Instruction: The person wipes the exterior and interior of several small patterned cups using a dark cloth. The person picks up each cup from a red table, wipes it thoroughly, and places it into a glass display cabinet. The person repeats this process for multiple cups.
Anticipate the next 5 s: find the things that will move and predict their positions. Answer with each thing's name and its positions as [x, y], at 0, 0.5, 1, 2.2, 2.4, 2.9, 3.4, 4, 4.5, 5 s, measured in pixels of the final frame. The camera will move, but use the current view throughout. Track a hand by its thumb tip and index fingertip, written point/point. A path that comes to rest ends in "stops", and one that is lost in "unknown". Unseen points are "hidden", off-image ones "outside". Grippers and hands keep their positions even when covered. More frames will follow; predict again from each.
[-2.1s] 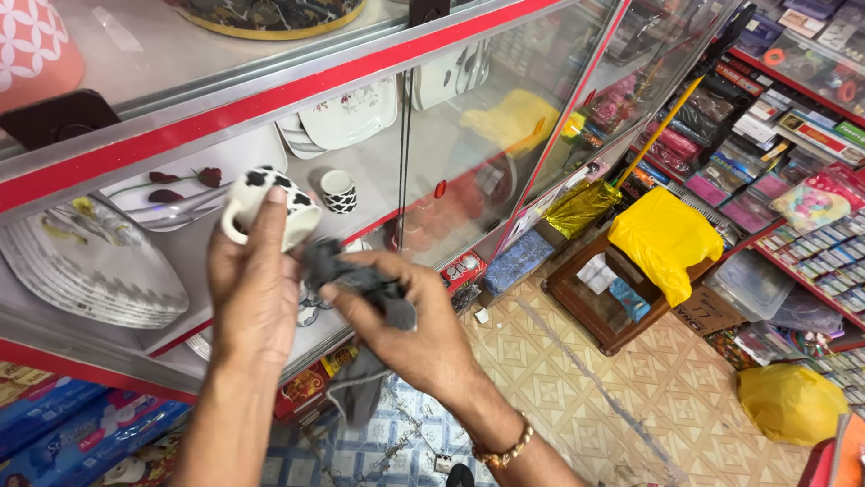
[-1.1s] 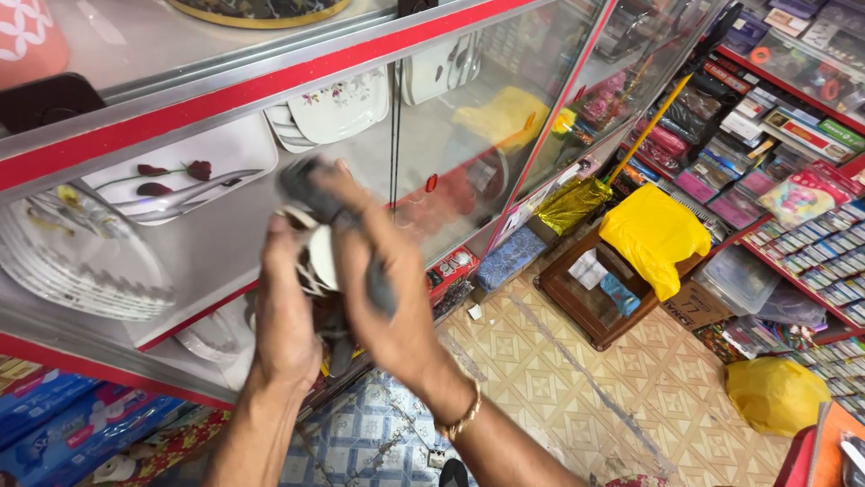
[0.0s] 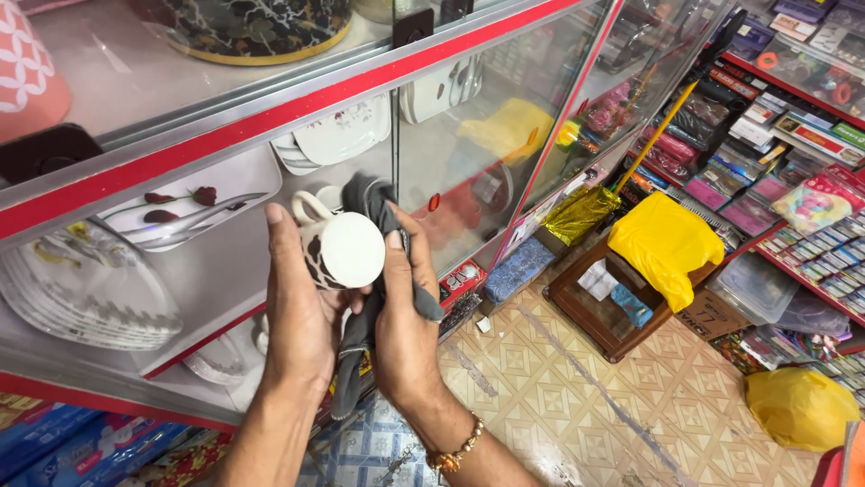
black-and-white patterned cup: [341, 249] [340, 253] hidden [300, 241] [319, 239] [337, 245] [323, 268] [283, 259] [345, 273] [309, 261]
dark grey cloth: [377, 257] [382, 249] [310, 250] [328, 230] [355, 211] [377, 230] [375, 246] [334, 276] [379, 284] [338, 333]
left hand: [264, 213]/[339, 216] [323, 234]/[326, 234] [269, 213]/[311, 215] [261, 212]/[303, 217] [278, 232]/[314, 212] [366, 269]/[328, 232] [351, 252]/[318, 225] [295, 251]/[285, 231] [354, 315]/[359, 239] [315, 240]/[310, 211]
right hand: [400, 252]/[387, 221] [389, 259]/[380, 221] [351, 236]/[331, 210] [332, 244]/[327, 206] [370, 237]/[359, 209] [403, 214]/[370, 197] [372, 265]/[373, 220] [333, 314]/[336, 253] [393, 317]/[357, 287] [345, 279]/[339, 234]

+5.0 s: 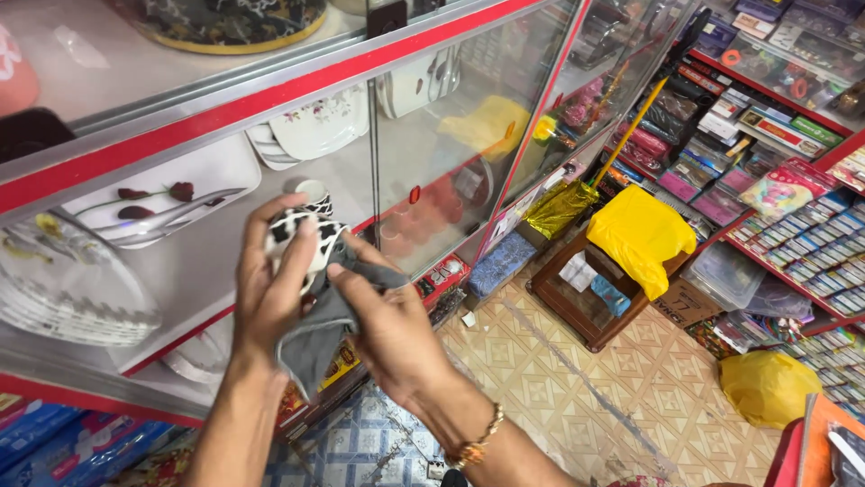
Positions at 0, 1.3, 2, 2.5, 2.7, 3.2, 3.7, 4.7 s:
black-and-white patterned cup: [303, 246] [329, 209] [317, 252] [310, 277] [279, 243] [327, 228] [252, 216] [279, 225]
dark grey cloth: [333, 314] [360, 284] [323, 215] [291, 189] [311, 196] [369, 209] [309, 204] [339, 260]
left hand: [308, 225]/[303, 198] [326, 226]/[320, 206] [279, 205]/[317, 177] [276, 225]/[314, 225] [231, 218]/[283, 219] [305, 207]/[325, 200] [269, 199]/[280, 198] [239, 199]/[284, 199]
right hand: [339, 260]/[332, 219] [338, 256]/[337, 227] [347, 254]/[313, 215] [296, 190]/[275, 199] [328, 175]/[317, 147] [368, 212]/[349, 208] [322, 232]/[313, 207] [352, 302]/[352, 229]

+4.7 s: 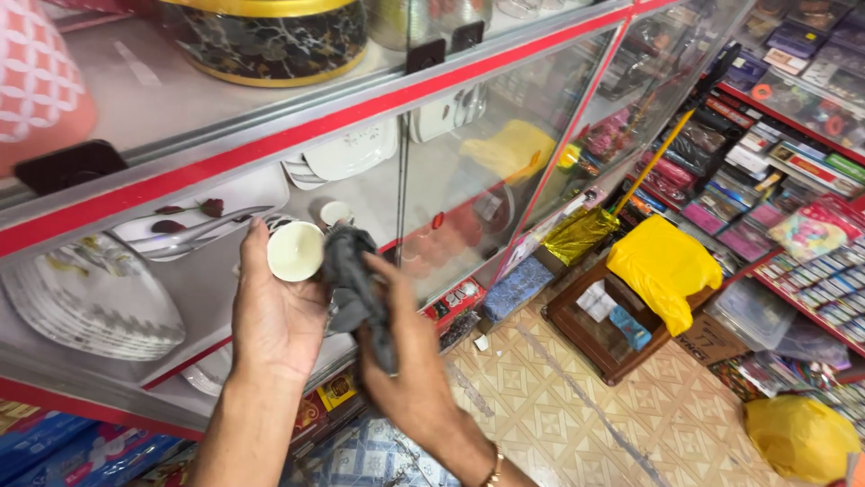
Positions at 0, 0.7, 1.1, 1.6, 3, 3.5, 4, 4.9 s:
black-and-white patterned cup: [295, 250] [324, 229] [323, 227] [304, 262] [302, 241] stops
dark grey cloth: [353, 284] [342, 279] [358, 294] [337, 315] [330, 248] [335, 267] [323, 263] outside
left hand: [255, 221]/[299, 221] [306, 228]/[330, 221] [316, 227]/[317, 221] [304, 259]/[299, 240] [310, 252]/[289, 209] [283, 254]/[238, 222] [317, 288]/[305, 272] outside
right hand: [363, 327]/[366, 253] [334, 283]/[325, 265] [357, 267]/[348, 264] [318, 282]/[318, 279] [338, 254]/[332, 210] [320, 248]/[331, 228] [359, 270]/[355, 243] outside

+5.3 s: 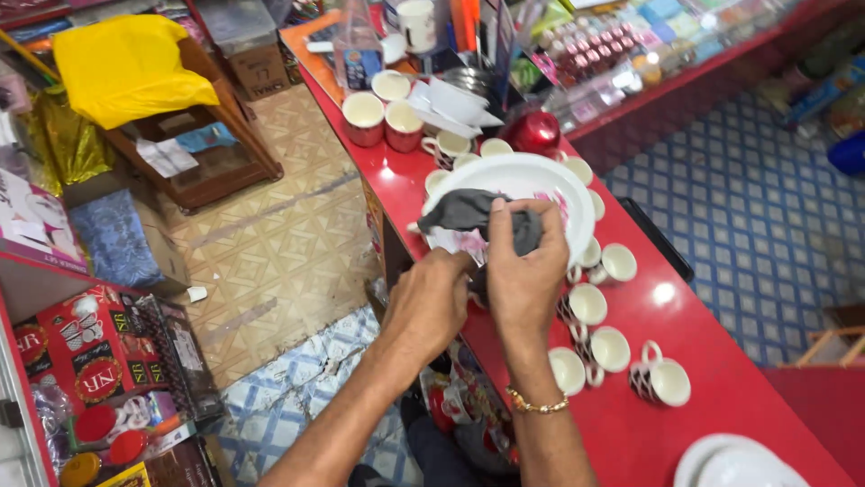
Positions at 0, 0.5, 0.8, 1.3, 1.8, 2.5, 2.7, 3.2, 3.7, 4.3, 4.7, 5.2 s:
dark grey cloth: [476, 221] [562, 261] [571, 270] [364, 281] outside outside outside outside hidden outside outside outside
black-and-white patterned cup: [511, 285] [511, 285] [509, 286] [304, 300] outside outside outside outside outside outside outside outside
left hand: [460, 278]/[467, 268] [483, 288]/[498, 274] [496, 300]/[498, 291] [311, 315]/[303, 281] [11, 403]/outside outside outside outside outside outside outside outside
right hand: [501, 212]/[506, 221] [588, 253]/[594, 257] [596, 259]/[603, 261] [363, 281]/[360, 236] outside outside outside outside unknown

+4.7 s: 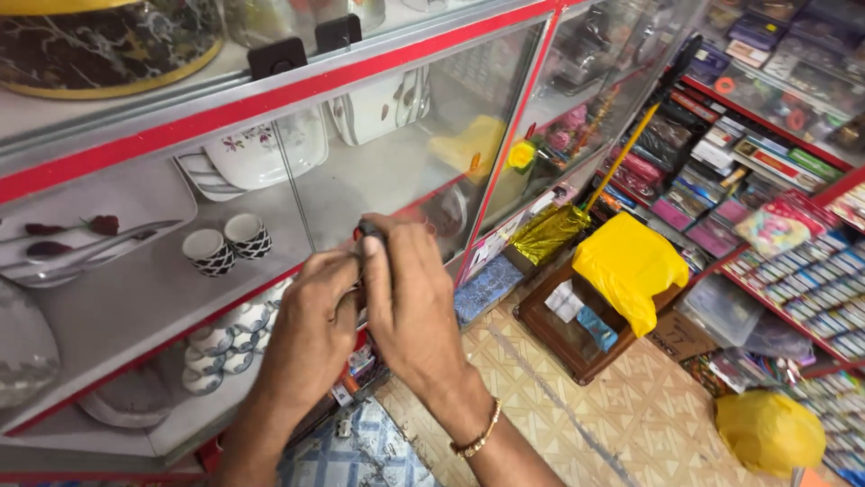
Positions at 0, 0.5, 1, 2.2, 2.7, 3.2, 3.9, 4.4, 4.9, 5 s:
dark grey cloth: [366, 237] [363, 275] [311, 228] [379, 231] [325, 240] [368, 212] [314, 259] [266, 345] [308, 277] [324, 270]
black-and-white patterned cup: [324, 293] [332, 281] [275, 248] [344, 266] [276, 242] [318, 255] [263, 263] [264, 267] [277, 277] [278, 274]
left hand: [357, 288]/[371, 258] [337, 314]/[327, 286] [285, 269]/[297, 252] [320, 251]/[340, 252] [268, 239]/[302, 247] [334, 262]/[320, 225] [254, 242]/[290, 237] [232, 227]/[273, 233] [258, 228]/[298, 248] [257, 223]/[298, 246]
right hand: [382, 239]/[380, 232] [326, 209]/[324, 255] [324, 271]/[323, 220] [384, 255]/[380, 217] [316, 301]/[330, 233] [364, 258]/[367, 206] [301, 297]/[298, 253] [279, 298]/[268, 286] [311, 300]/[317, 271] [325, 306]/[317, 256]

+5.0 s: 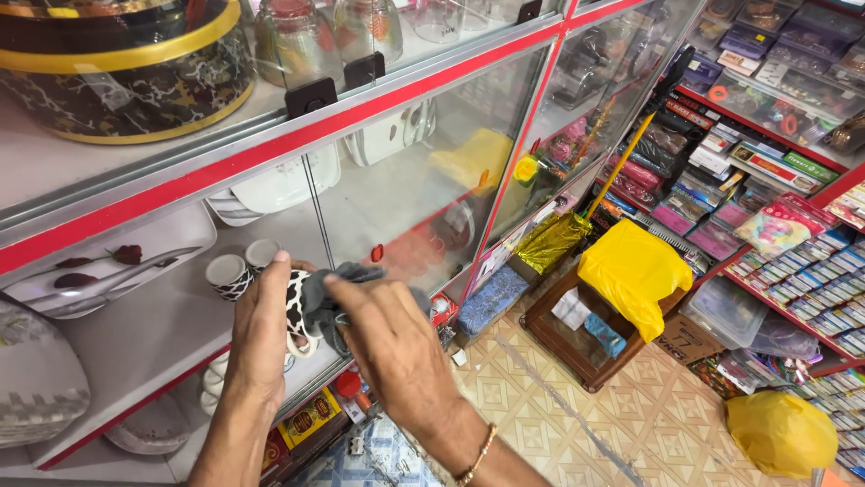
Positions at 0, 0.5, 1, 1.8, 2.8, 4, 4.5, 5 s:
dark grey cloth: [345, 300] [305, 326] [336, 344] [360, 283] [309, 237] [353, 294] [326, 266] [328, 272]
black-and-white patterned cup: [297, 306] [292, 305] [318, 265] [285, 276] [292, 302] [335, 263] [286, 283] [289, 276]
left hand: [276, 258]/[314, 277] [260, 255]/[309, 272] [327, 285]/[304, 233] [278, 260]/[297, 254] [301, 280]/[321, 290] [347, 291]/[316, 233] [275, 255]/[301, 254] [235, 251]/[269, 238]
right hand: [347, 334]/[338, 287] [307, 341]/[302, 310] [329, 283]/[325, 301] [362, 285]/[365, 281] [330, 266]/[321, 251] [379, 245]/[342, 245] [329, 239]/[313, 236] [340, 259]/[314, 246]

